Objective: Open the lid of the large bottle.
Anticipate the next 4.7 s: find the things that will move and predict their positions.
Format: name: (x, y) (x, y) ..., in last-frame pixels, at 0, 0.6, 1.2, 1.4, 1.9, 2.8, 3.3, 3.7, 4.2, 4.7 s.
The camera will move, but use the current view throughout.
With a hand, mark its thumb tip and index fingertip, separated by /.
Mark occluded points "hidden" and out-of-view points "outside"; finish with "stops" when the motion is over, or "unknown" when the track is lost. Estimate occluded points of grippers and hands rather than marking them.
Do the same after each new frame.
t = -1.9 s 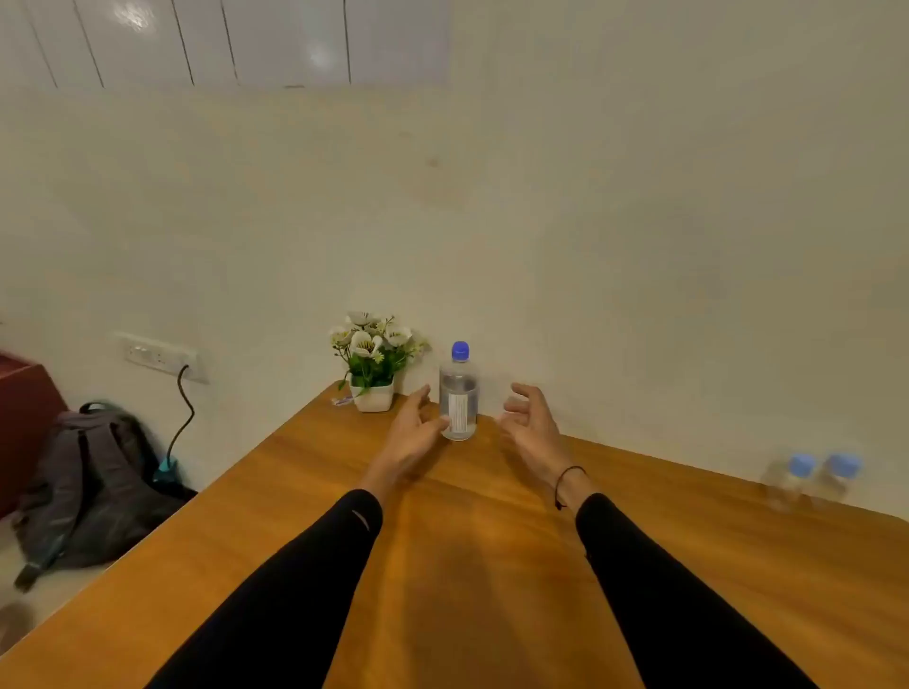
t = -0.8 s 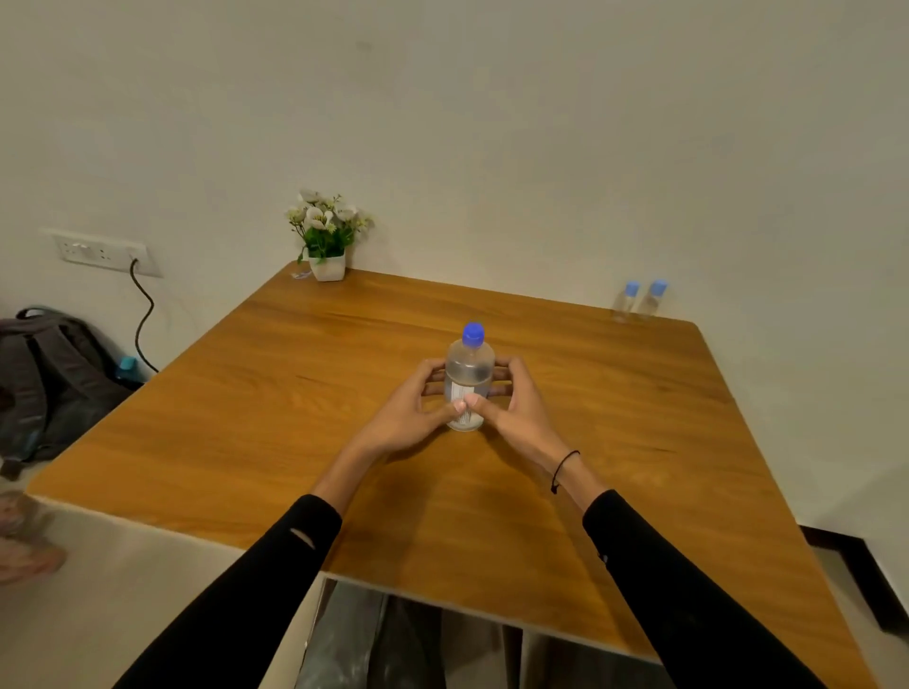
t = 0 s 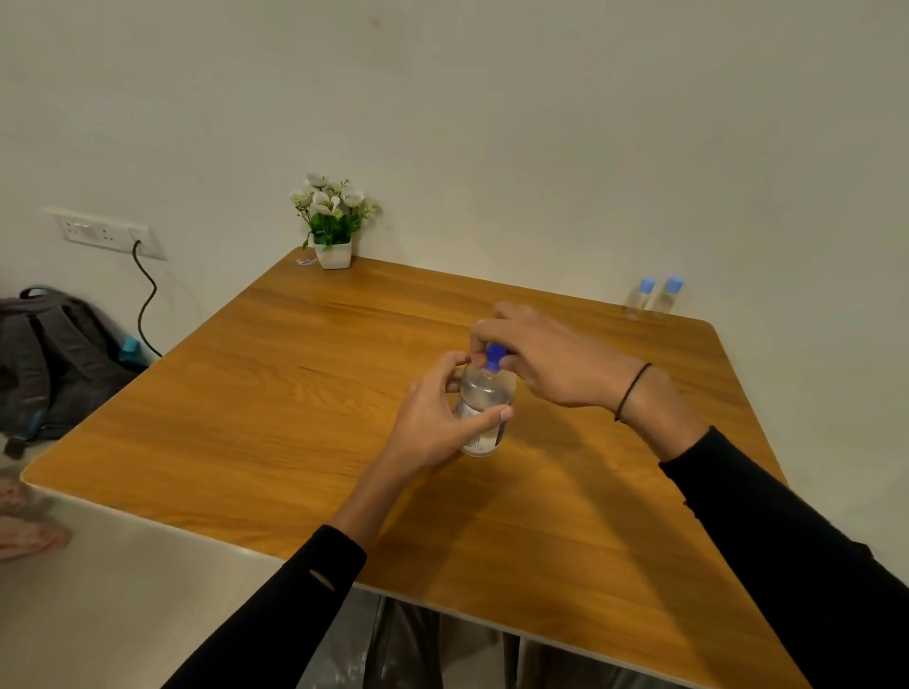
right hand: (494, 365)/(475, 360) (462, 382)/(461, 327) (484, 359)/(489, 352) (468, 384)/(467, 333) (474, 358)/(486, 345) (477, 381)/(466, 343) (475, 357)/(491, 341) (479, 356)/(489, 347) (465, 371)/(479, 332) (473, 372)/(486, 328)

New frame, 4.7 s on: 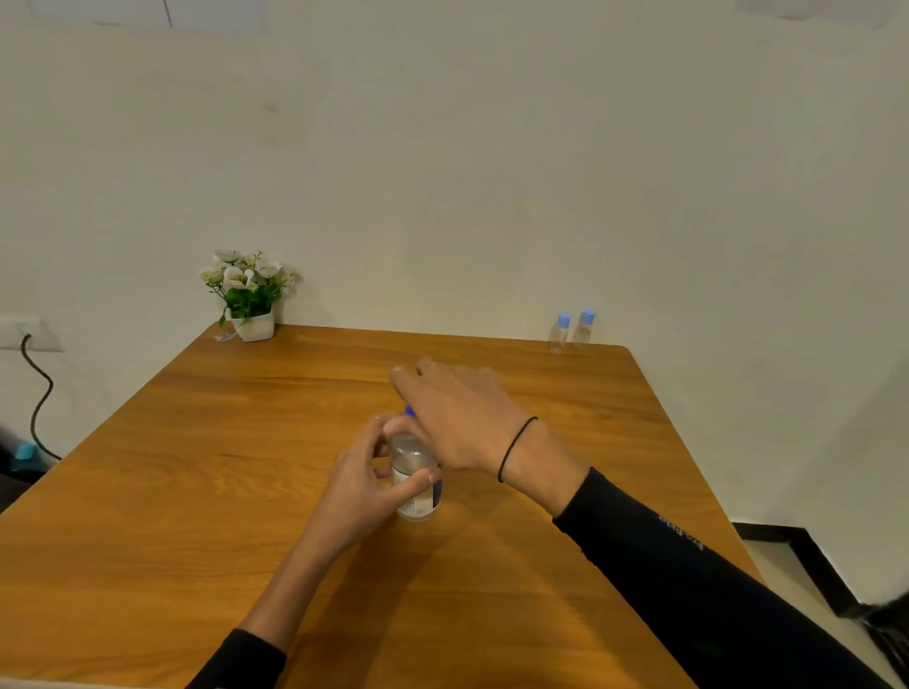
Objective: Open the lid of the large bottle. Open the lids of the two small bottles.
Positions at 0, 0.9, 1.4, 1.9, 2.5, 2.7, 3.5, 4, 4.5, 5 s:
dark blue bottle cap: (411, 413) (407, 417) (476, 404) (487, 443) stops
small clear bottle: (558, 340) (558, 340) (558, 340) (558, 340) (558, 340) (548, 333) (431, 379) (423, 395) (411, 406) (403, 390)
light blue small cap: (562, 321) (562, 321) (562, 321) (562, 321) (562, 321) (553, 315) (445, 360) (448, 362) (434, 374) (479, 362)
left hand: (439, 469)/(414, 421) (441, 472)/(413, 420) (374, 425)/(384, 396) (397, 423)/(402, 409) (406, 406)/(415, 393) (399, 392)/(405, 379) (448, 384)/(430, 337) (447, 406)/(435, 368) (435, 404)/(427, 375) (415, 402)/(405, 371)
right hand: (397, 438)/(405, 392) (417, 446)/(404, 410) (470, 410)/(471, 399) (477, 457)/(496, 428) (548, 333)/(578, 330) (545, 331)/(555, 338) (443, 335)/(455, 343) (434, 369)/(430, 357) (407, 403)/(400, 323) (473, 365)/(486, 359)

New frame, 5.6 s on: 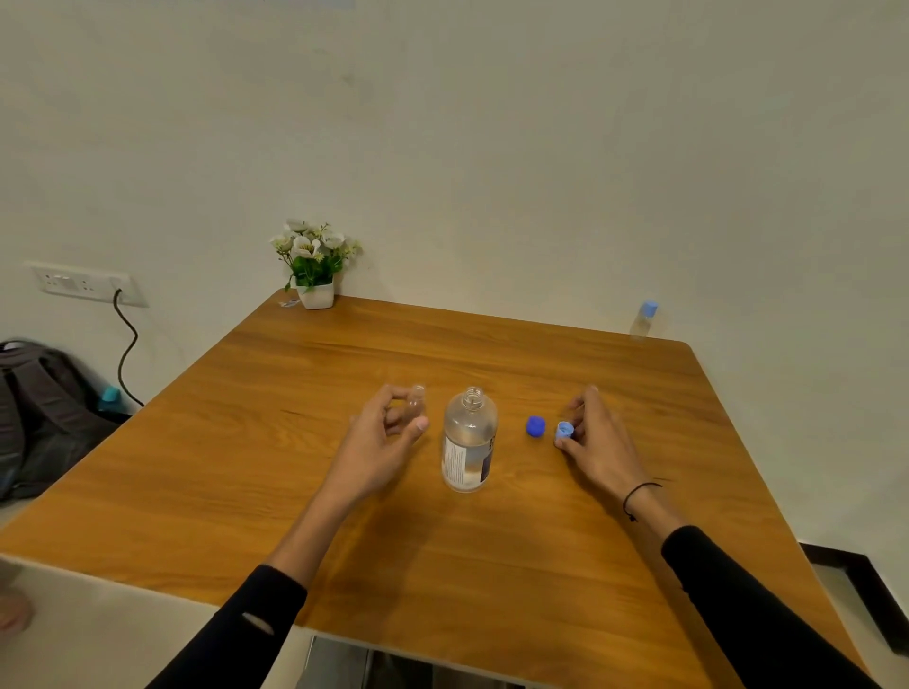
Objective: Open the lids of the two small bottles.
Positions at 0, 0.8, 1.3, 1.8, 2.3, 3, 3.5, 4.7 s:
small clear bottle: (641, 327) (641, 327) (642, 322) (586, 323) (506, 365) (481, 397) (482, 399) (390, 450)
light blue small cap: (649, 308) (649, 308) (649, 307) (608, 297) (548, 343) (521, 377) (531, 374) (598, 447)
left hand: (425, 420)/(419, 399) (401, 451)/(404, 391) (398, 386)/(407, 345) (458, 341)/(452, 307) (519, 379)/(511, 332) (504, 402)/(500, 372) (508, 405)/(504, 375) (406, 466)/(398, 440)
right hand: (555, 441)/(569, 414) (613, 367)/(643, 352) (626, 319)/(662, 321) (578, 313)/(602, 304) (521, 334)/(524, 351) (521, 357)/(526, 344) (506, 399)/(496, 347) (592, 454)/(606, 448)

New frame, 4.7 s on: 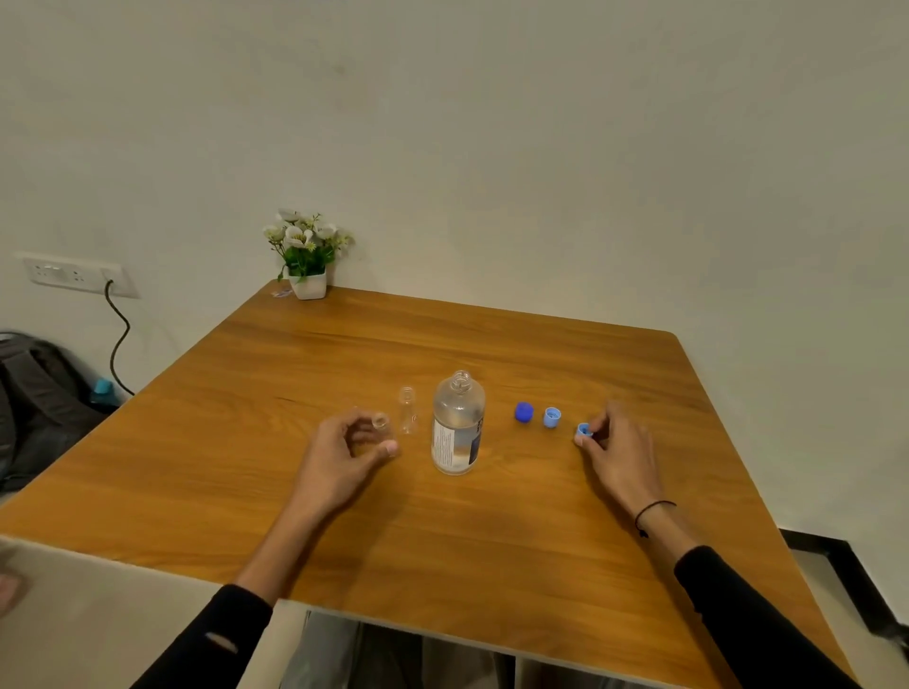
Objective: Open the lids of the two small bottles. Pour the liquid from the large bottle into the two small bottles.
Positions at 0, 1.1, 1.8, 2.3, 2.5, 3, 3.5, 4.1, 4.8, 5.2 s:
large clear bottle with label: (457, 423) (478, 439) (490, 433) (499, 438) (500, 438) (502, 438) stops
small clear bottle: (381, 433) (411, 425) (427, 435) (434, 443) (436, 443) (435, 446) (433, 448) stops
left hand: (397, 449)/(388, 423) (423, 442)/(417, 405) (435, 450)/(427, 410) (441, 457)/(438, 415) (443, 458)/(442, 419) stops
right hand: (579, 438)/(592, 432) (452, 453)/(470, 382) (479, 467)/(469, 398) (487, 475)/(476, 407) (486, 471)/(478, 407) (493, 478)/(478, 409) (503, 483)/(478, 409) stops

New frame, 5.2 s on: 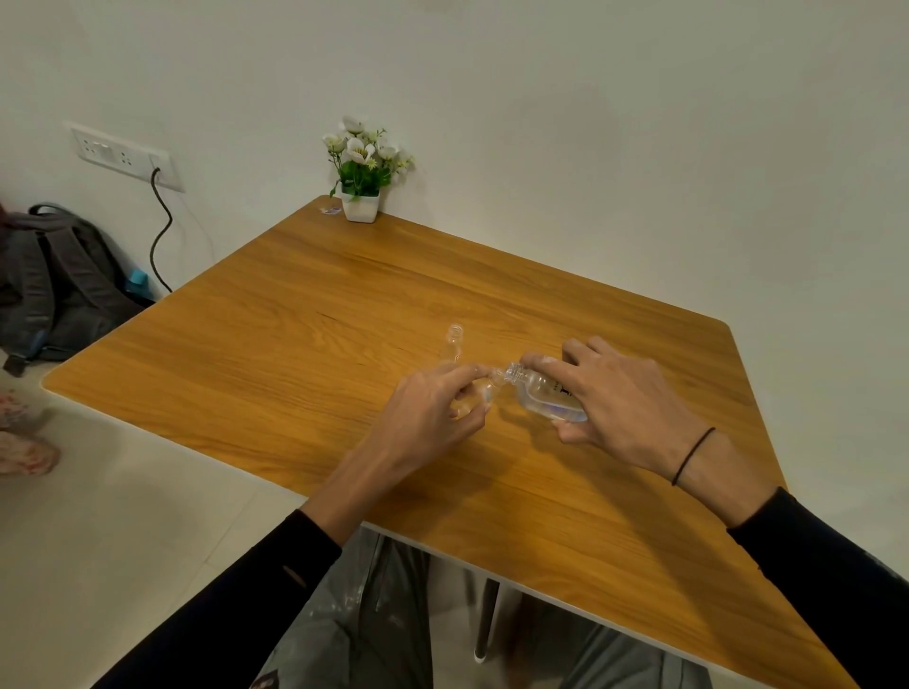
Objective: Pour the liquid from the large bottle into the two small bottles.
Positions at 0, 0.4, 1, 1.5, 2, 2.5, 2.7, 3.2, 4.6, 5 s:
large clear bottle with label: (551, 393) (551, 393) (553, 391) (554, 390) (555, 390) (555, 389) (555, 390) (553, 390) (543, 377) (543, 378)
small clear bottle: (479, 393) (476, 394) (475, 393) (478, 393) (479, 393) (479, 393) (478, 393) (482, 390) (423, 355) (423, 355)
left hand: (486, 402)/(493, 364) (486, 399)/(491, 363) (486, 400)/(492, 364) (488, 400)/(493, 363) (488, 398)/(492, 361) (488, 398)/(492, 362) (487, 399)/(494, 362) (492, 398)/(492, 359) (445, 367)/(415, 301) (471, 341)/(444, 314)
right hand: (550, 433)/(531, 356) (550, 425)/(530, 354) (552, 428)/(531, 355) (557, 429)/(534, 357) (558, 426)/(532, 354) (557, 427)/(533, 353) (557, 426)/(534, 353) (550, 422)/(533, 348) (512, 383)/(564, 332) (514, 383)/(565, 331)

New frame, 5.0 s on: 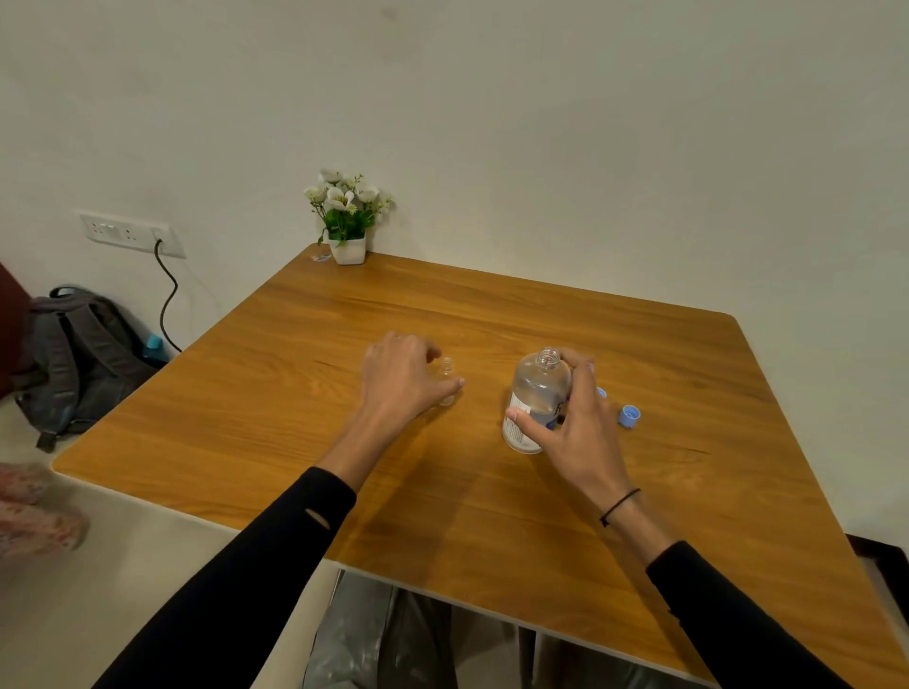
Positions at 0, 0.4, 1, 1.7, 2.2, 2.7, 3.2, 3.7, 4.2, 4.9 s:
large clear bottle with label: (537, 402) (538, 405) (557, 402) (556, 408) (556, 407) (557, 408) (558, 405) stops
small clear bottle: (446, 381) (461, 355) (497, 399) (494, 405) (491, 410) stops
left hand: (464, 371)/(435, 347) (477, 357)/(466, 343) (511, 407)/(512, 390) (506, 416)/(506, 406) (505, 418)/(499, 414) (505, 419)/(499, 407) (507, 421)/(498, 412) (511, 420)/(506, 403) stops
right hand: (508, 410)/(553, 352) (510, 411)/(549, 354) (545, 430)/(540, 360) (548, 442)/(538, 372) (559, 442)/(536, 372) (567, 440)/(535, 371) (568, 441)/(534, 368) stops

